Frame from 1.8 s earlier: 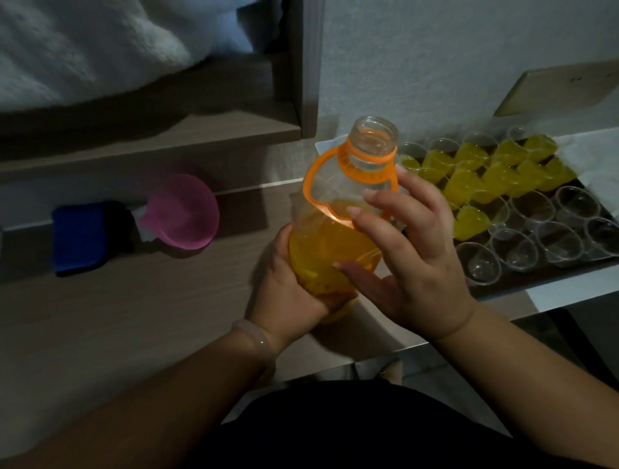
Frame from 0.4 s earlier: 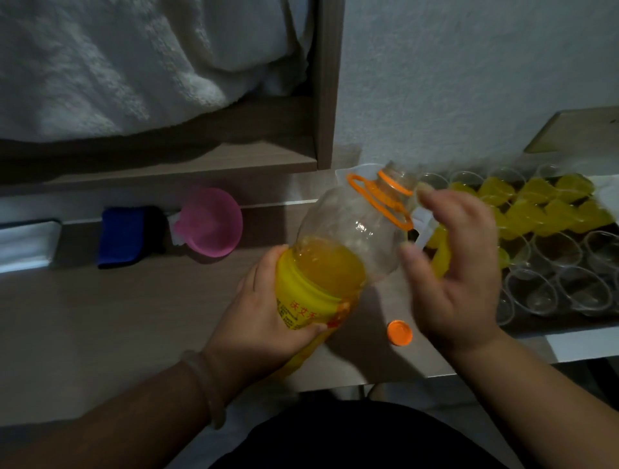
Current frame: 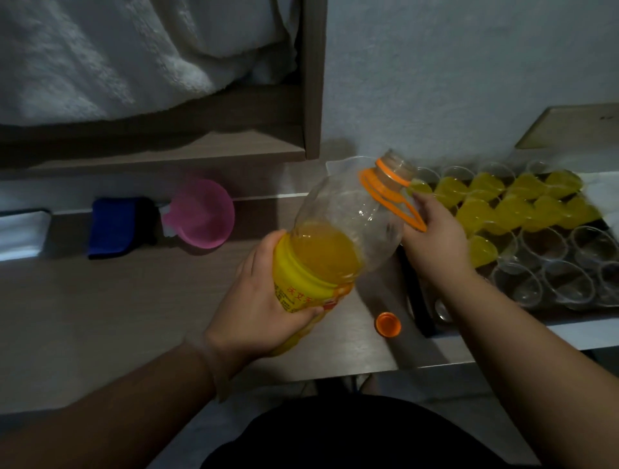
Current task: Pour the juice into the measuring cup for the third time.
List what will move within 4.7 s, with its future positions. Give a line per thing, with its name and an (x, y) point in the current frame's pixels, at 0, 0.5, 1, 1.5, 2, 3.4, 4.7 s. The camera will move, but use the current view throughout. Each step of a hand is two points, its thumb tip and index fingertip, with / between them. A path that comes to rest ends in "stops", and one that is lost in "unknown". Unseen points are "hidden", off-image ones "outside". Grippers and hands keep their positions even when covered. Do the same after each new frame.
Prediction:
large orange juice bottle: (327, 251) (322, 255) (308, 259) (298, 263) (272, 253) (261, 251) (265, 243)
clear plastic measuring jug: (372, 208) (384, 229) (407, 214) stops
left hand: (323, 312)/(288, 231) (321, 318)/(283, 234) (305, 319)/(274, 232) (291, 318)/(271, 225) (272, 298)/(265, 197) (248, 293)/(260, 200) (250, 284)/(264, 195)
right hand: (384, 211)/(399, 196) (403, 253)/(423, 235) (404, 248)/(415, 214) (351, 244)/(356, 204) (309, 227)/(341, 179) (310, 230)/(323, 196) (320, 224)/(331, 192)

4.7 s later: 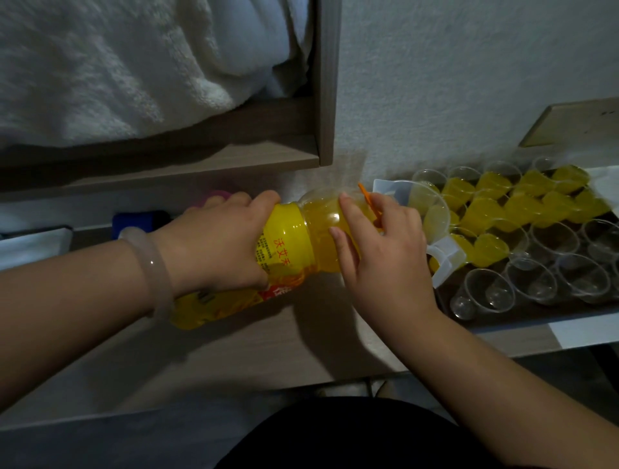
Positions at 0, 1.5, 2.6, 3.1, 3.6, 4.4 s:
left hand: (272, 287)/(282, 201) (268, 276)/(284, 190) (269, 276)/(285, 190) stops

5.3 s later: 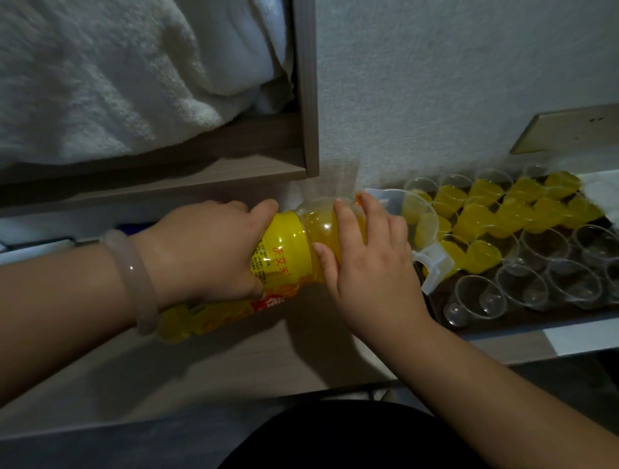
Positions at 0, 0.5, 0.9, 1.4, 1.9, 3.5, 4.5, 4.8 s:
large orange juice bottle: (279, 257) (283, 261) (284, 260) (284, 260) (283, 263) (316, 254) (321, 268) (321, 268)
clear plastic measuring jug: (408, 222) (408, 222) (408, 222) (408, 222) (408, 222) (408, 222) (396, 240) (394, 239)
left hand: (268, 289)/(281, 201) (274, 297)/(286, 205) (276, 297)/(294, 203) (275, 299)/(295, 203) (275, 302)/(295, 205) (335, 290)/(308, 273) (322, 336)/(320, 317) (338, 337)/(343, 324)
right hand: (322, 238)/(344, 204) (327, 241)/(348, 206) (326, 241)/(348, 206) (327, 244)/(349, 208) (325, 244)/(348, 209) (329, 313)/(308, 295) (399, 258)/(419, 267) (391, 257)/(392, 266)

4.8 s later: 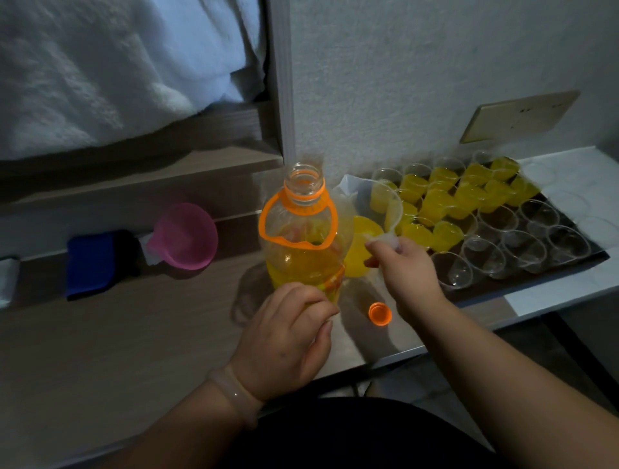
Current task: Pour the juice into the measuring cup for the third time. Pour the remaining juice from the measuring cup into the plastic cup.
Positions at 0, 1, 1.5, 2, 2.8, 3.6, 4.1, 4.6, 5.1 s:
clear plastic measuring jug: (369, 222) (464, 138) (568, 97) (602, 91) (607, 95) outside outside outside outside
small clear plastic cup: (495, 221) (495, 221) (495, 221) (495, 221) (495, 221) (495, 221) (498, 219) (510, 202) (490, 135)
left hand: (330, 315)/(334, 301) (412, 307)/(426, 287) (470, 249)/(480, 226) (469, 216)/(465, 195) (484, 210)/(467, 198) (501, 218)/(507, 183) (512, 222)/(521, 186) (532, 207)/(516, 159) (524, 145)/(497, 94)
right hand: (369, 238)/(370, 248) (493, 154)/(500, 178) (588, 111)/(603, 125) (615, 101)/outside outside outside outside outside outside

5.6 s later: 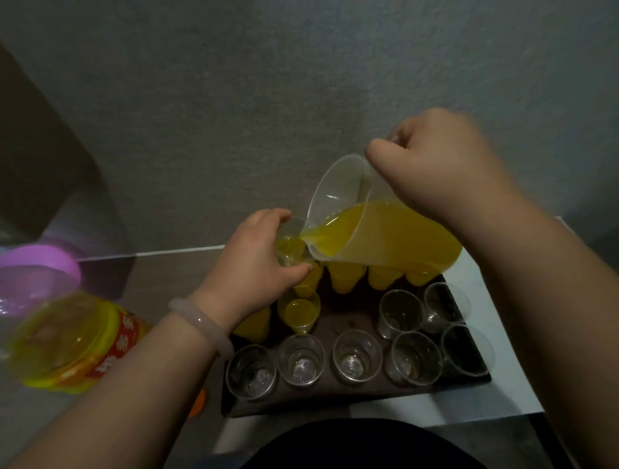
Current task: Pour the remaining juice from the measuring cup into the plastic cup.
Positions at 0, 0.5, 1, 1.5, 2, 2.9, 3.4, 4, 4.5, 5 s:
clear plastic measuring jug: (377, 220) (374, 221) (380, 227) (411, 213) (458, 202) (469, 206) (468, 212) (475, 208) (480, 208) (469, 209)
small clear plastic cup: (293, 244) (294, 248) (297, 253) (323, 246) (363, 273) (357, 303) (359, 307) hidden hidden (358, 311)
small clear plastic cup: (399, 312) (399, 312) (399, 312) (399, 312) (399, 312) (399, 312) (399, 312) (399, 312) (400, 309) (373, 264)
left hand: (310, 262)/(292, 205) (311, 269)/(292, 215) (316, 272)/(295, 215) (341, 263)/(314, 205) (374, 295)/(379, 235) (354, 317)/(381, 275) (354, 321)/(383, 275) (393, 324)/(426, 278) (402, 321)/(424, 275) (400, 286)/(382, 230)
right hand: (373, 143)/(403, 171) (358, 140)/(391, 171) (379, 146)/(415, 174) (483, 154)/(482, 190) (542, 169)/(525, 188) (550, 177)/(539, 197) (547, 182)/(534, 202) (561, 184)/(548, 206) (562, 183)/(549, 203) (548, 181)/(541, 201)

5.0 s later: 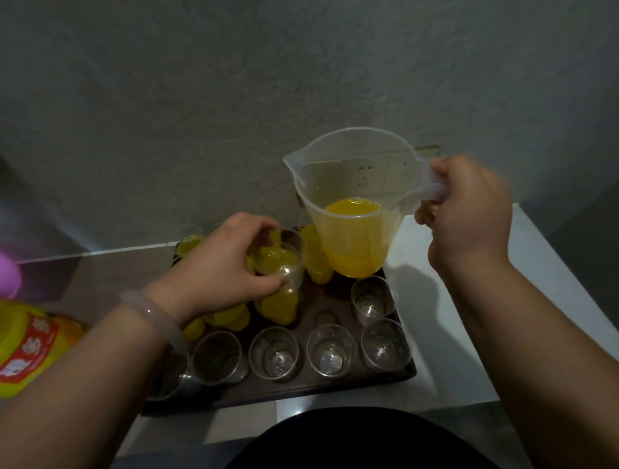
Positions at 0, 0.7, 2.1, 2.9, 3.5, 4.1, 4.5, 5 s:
clear plastic measuring jug: (355, 200) (317, 222) (302, 216) (380, 200) (398, 195) (394, 202) (401, 195) (414, 192)
small clear plastic cup: (281, 259) (257, 253) (253, 251) (308, 260) (331, 275) (327, 291) (325, 293) (336, 289)
left hand: (294, 282)/(286, 224) (273, 274)/(255, 214) (269, 273)/(254, 214) (316, 281)/(312, 223) (333, 298)/(340, 243) (321, 309)/(348, 261) (317, 313)/(345, 263) (362, 298)/(376, 259)
right hand: (430, 168)/(419, 190) (315, 143)/(350, 172) (293, 135)/(331, 157) (459, 159)/(455, 183) (480, 164)/(472, 182) (473, 171)/(460, 195) (482, 170)/(466, 194) (498, 184)/(490, 200)

